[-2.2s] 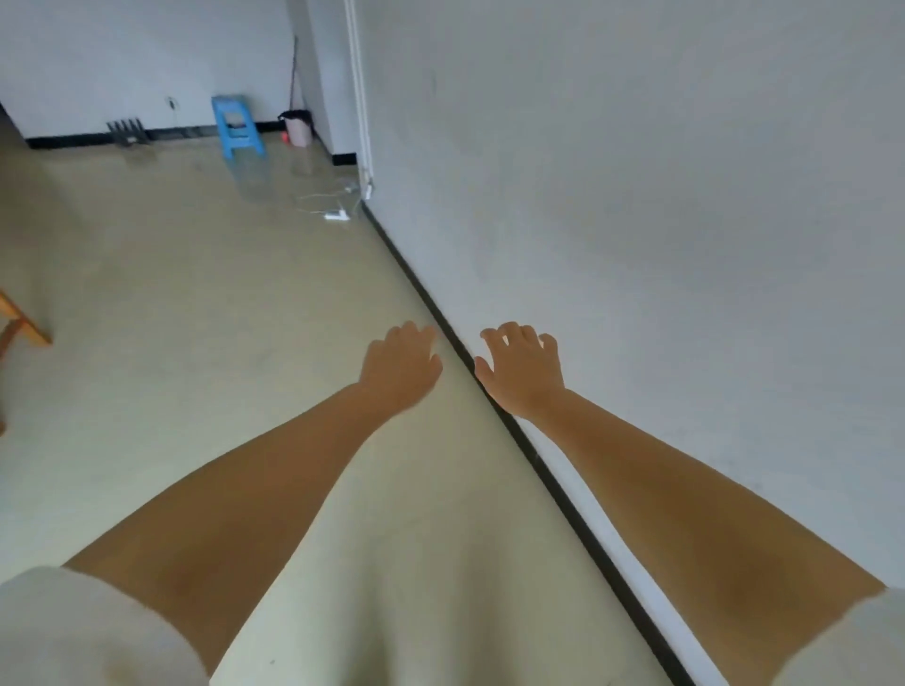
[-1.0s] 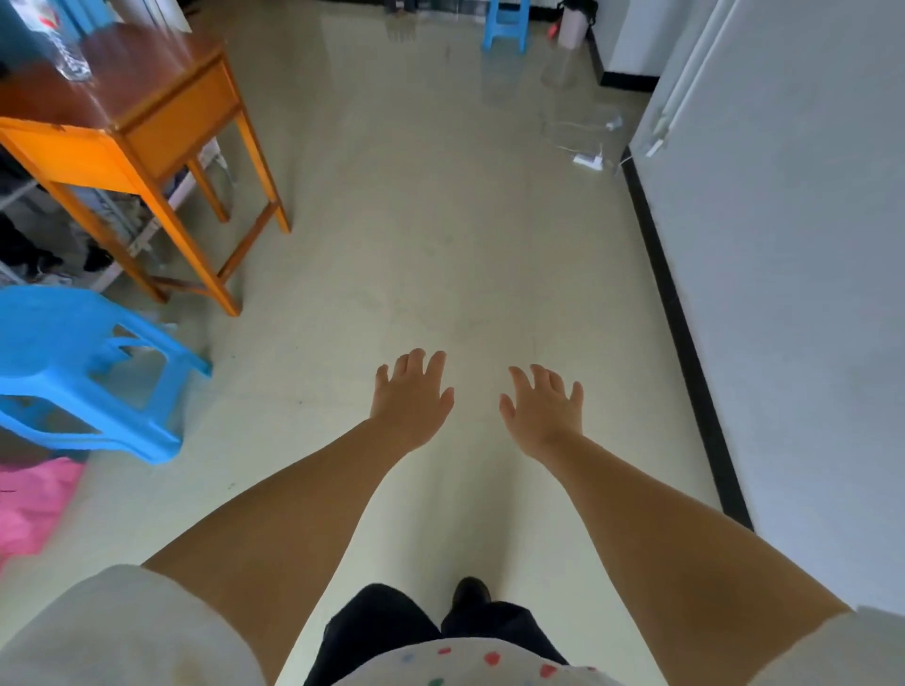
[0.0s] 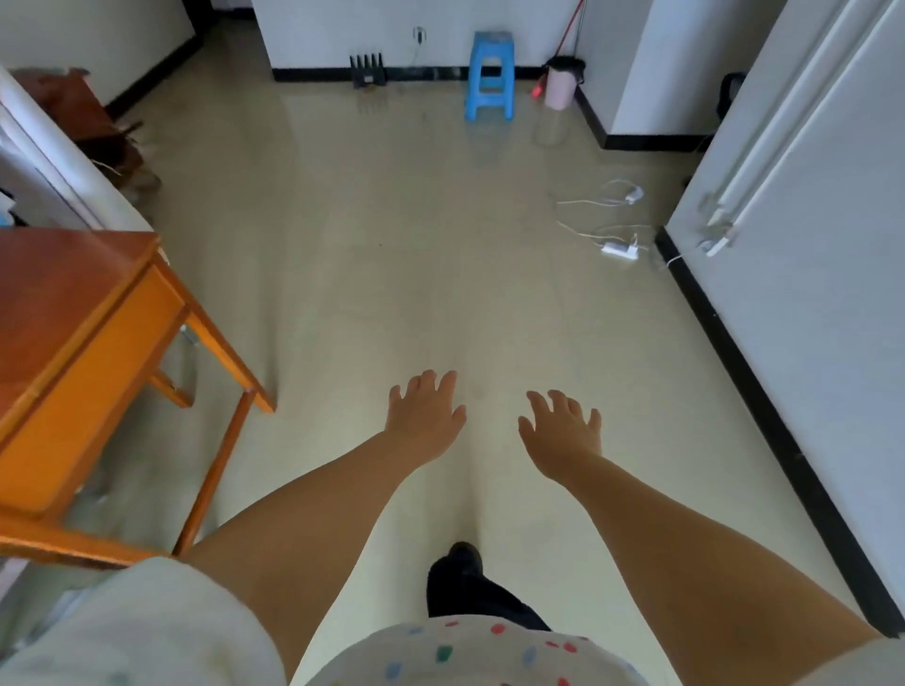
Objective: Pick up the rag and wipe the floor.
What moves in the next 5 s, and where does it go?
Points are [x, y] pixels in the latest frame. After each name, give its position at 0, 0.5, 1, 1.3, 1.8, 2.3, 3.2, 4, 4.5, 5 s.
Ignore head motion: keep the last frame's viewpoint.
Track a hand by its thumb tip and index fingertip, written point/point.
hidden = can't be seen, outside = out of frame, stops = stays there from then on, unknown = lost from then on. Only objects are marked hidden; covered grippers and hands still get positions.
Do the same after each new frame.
small pale lavender rag: [499, 38] [499, 38] [499, 38] [499, 38] [499, 38] [499, 38] [499, 38] [499, 38] [496, 44] outside
left hand: [460, 401]/[450, 368] [427, 230]/[418, 220] [466, 141]/[462, 137] [485, 94]/[480, 91] [480, 54]/[476, 53] [492, 26]/[488, 30] outside [494, 22]/[491, 24] [491, 48]/[489, 51] outside/[459, 1]
right hand: [525, 415]/[531, 391] [480, 236]/[485, 229] [501, 143]/[507, 141] [520, 98]/[524, 97] [508, 55]/[511, 56] [516, 31]/[519, 33] outside [499, 21]/[497, 24] [498, 46]/[496, 45] outside

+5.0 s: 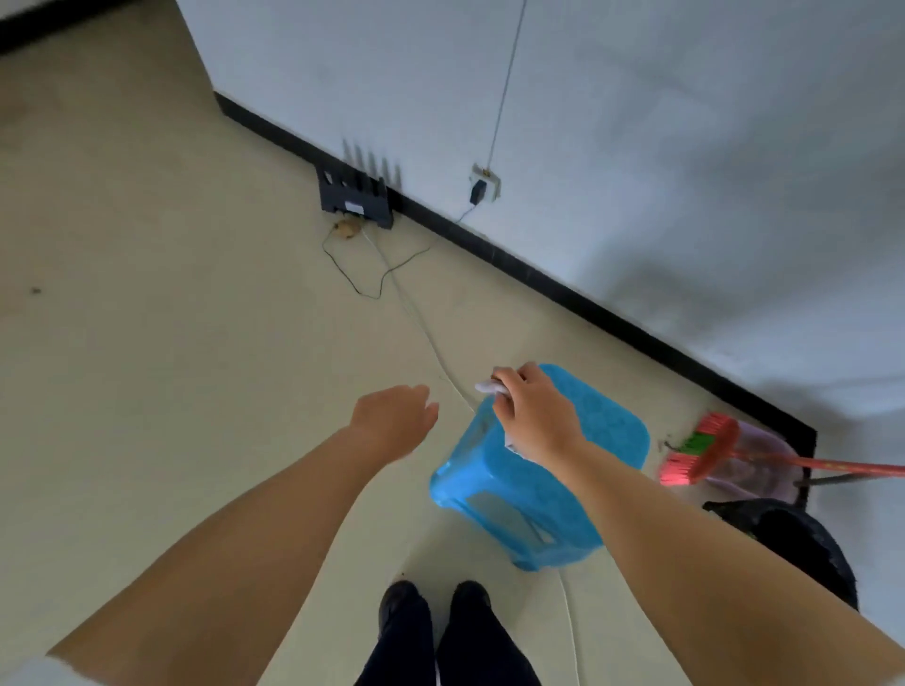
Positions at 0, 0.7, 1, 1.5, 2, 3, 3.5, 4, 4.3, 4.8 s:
small pale lavender rag: [499, 403] outside hidden hidden hidden hidden hidden hidden outside outside
left hand: [434, 395]/[421, 393] outside unknown
right hand: [505, 389]/[496, 383] outside unknown

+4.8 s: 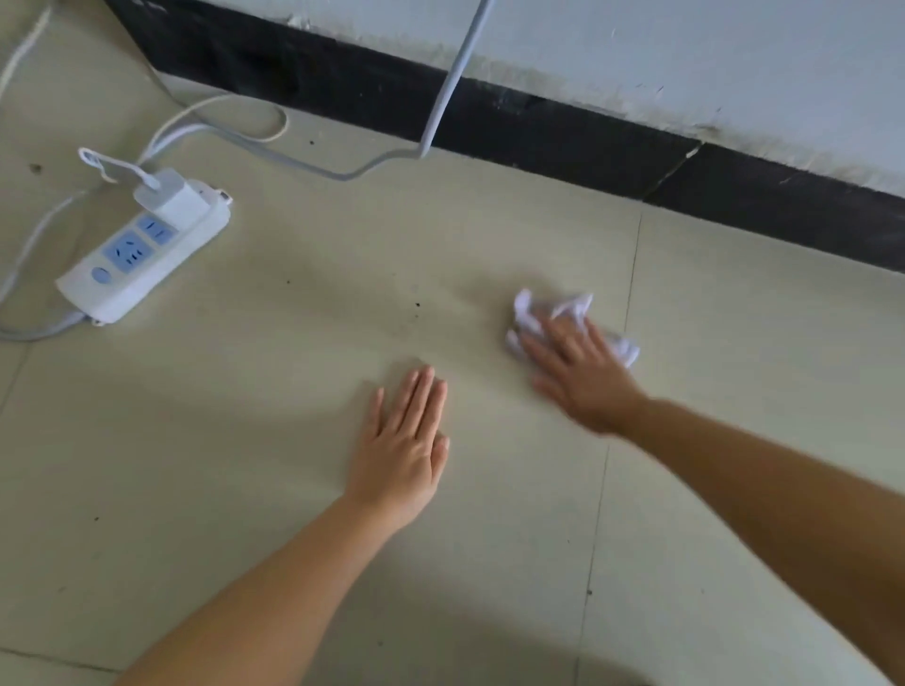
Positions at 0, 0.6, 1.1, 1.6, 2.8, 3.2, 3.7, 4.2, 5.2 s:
small pale lavender rag: [566, 325] [518, 501] [568, 368] [849, 520] [838, 397] [622, 360] [592, 255] [855, 392] [656, 471]
left hand: [441, 438]/[433, 385] [447, 409]/[434, 364] [531, 355]/[511, 312] [531, 377]/[524, 325] [535, 377]/[516, 334] [533, 376]/[515, 338] [537, 377]/[520, 336] [539, 381]/[519, 339] [570, 397]/[547, 344]
right hand: [532, 368]/[523, 332] [546, 554]/[506, 521] [518, 412]/[515, 371] [795, 493]/[828, 478] [792, 392]/[823, 360] [591, 397]/[581, 359] [553, 279]/[554, 235] [792, 375]/[833, 365] [614, 504]/[621, 448]

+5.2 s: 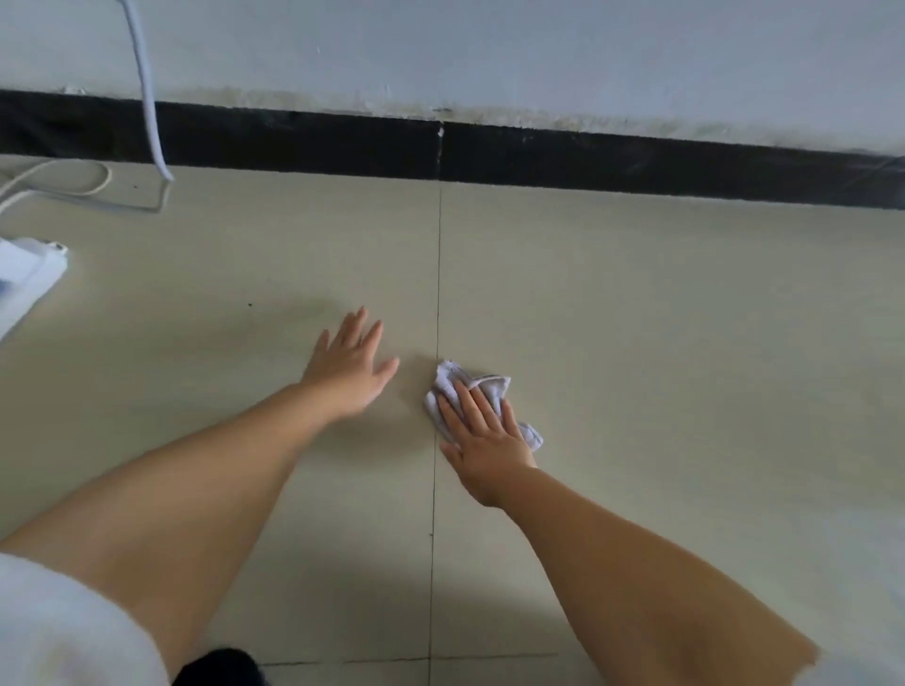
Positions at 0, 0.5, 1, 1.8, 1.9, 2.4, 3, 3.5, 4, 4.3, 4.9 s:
small pale lavender rag: [477, 400] [645, 272] [684, 394] [847, 426] [876, 424] [691, 297] [513, 292] [708, 262] [754, 249] [726, 287] [847, 323]
left hand: [393, 354]/[375, 315] [485, 404]/[466, 363] [491, 391]/[464, 358] [556, 414]/[541, 370] [563, 416]/[547, 370] [549, 407]/[503, 358] [561, 410]/[476, 374] [558, 410]/[536, 348] [562, 407]/[534, 345] [569, 394]/[529, 342] [526, 391]/[533, 326]
right hand: [446, 436]/[445, 388] [602, 284]/[620, 254] [651, 421]/[649, 380] [804, 419]/[831, 395] [829, 409]/[861, 400] [658, 320]/[651, 282] [506, 329]/[479, 305] [673, 263]/[683, 239] [722, 256]/[728, 225] [686, 294]/[700, 267] [806, 319]/[828, 301]

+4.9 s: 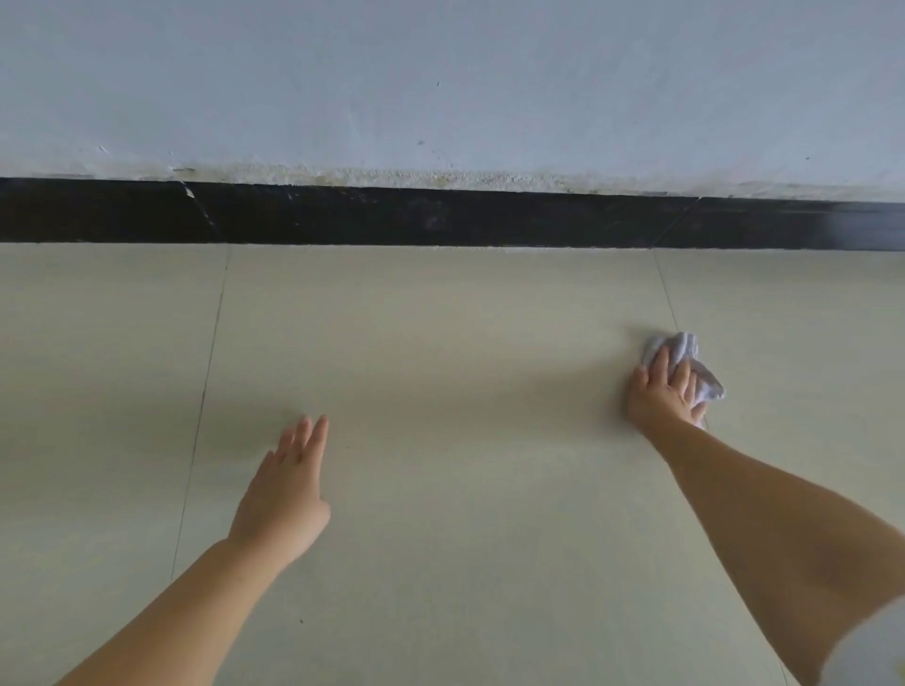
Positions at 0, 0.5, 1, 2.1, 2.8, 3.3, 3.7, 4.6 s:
small pale lavender rag: [684, 371] [373, 462] [483, 340] [539, 462] [656, 499] [446, 437] [723, 410] [465, 325]
left hand: [304, 482]/[316, 401] [295, 468]/[305, 392] [217, 512]/[206, 428] [268, 546]/[285, 462] [393, 518]/[375, 460] [380, 514]/[359, 455] [430, 494]/[398, 425] [431, 498]/[387, 425]
right hand: [643, 368]/[667, 346] [355, 526]/[344, 487] [433, 360]/[456, 321] [499, 490]/[509, 440] [615, 528]/[617, 472] [430, 494]/[417, 464] [667, 400]/[697, 380] [430, 349]/[430, 309]

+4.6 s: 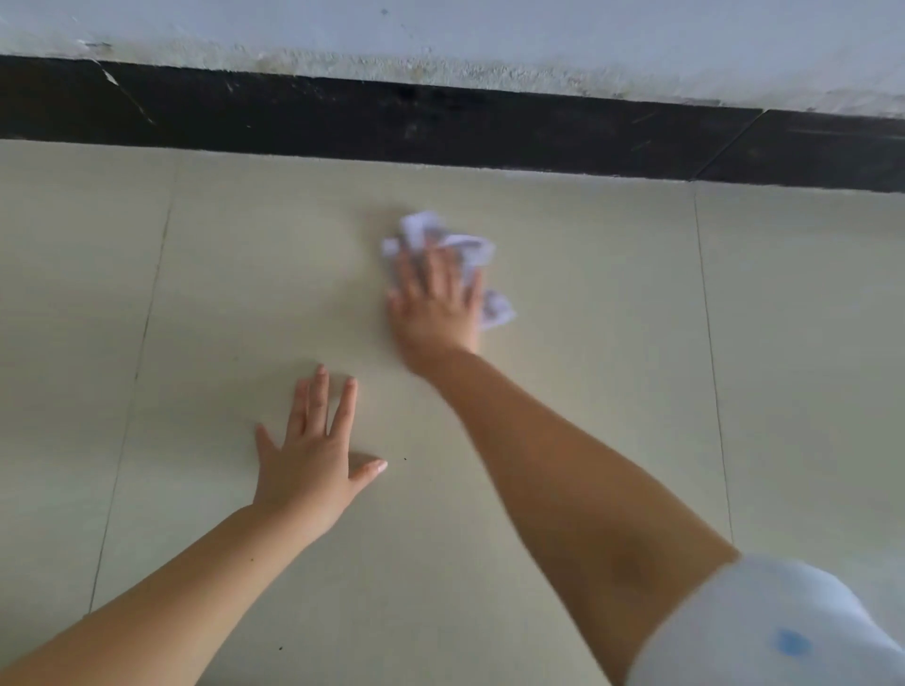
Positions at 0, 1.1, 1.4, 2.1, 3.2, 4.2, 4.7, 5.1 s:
small pale lavender rag: [444, 265] [664, 372] [663, 397] [631, 450] [781, 246] [782, 524] outside [675, 261]
left hand: [387, 453]/[344, 371] [439, 365]/[444, 290] [490, 419]/[480, 310] [473, 421]/[472, 311] [663, 450]/[646, 398] [706, 429]/[685, 373] [727, 448]/[700, 384] [708, 439]/[704, 382]
right hand: [400, 289]/[405, 242] [614, 413]/[625, 358] [598, 431]/[620, 369] [605, 517]/[587, 464] [740, 287]/[728, 242] [799, 607]/[751, 546] outside [655, 305]/[634, 265]

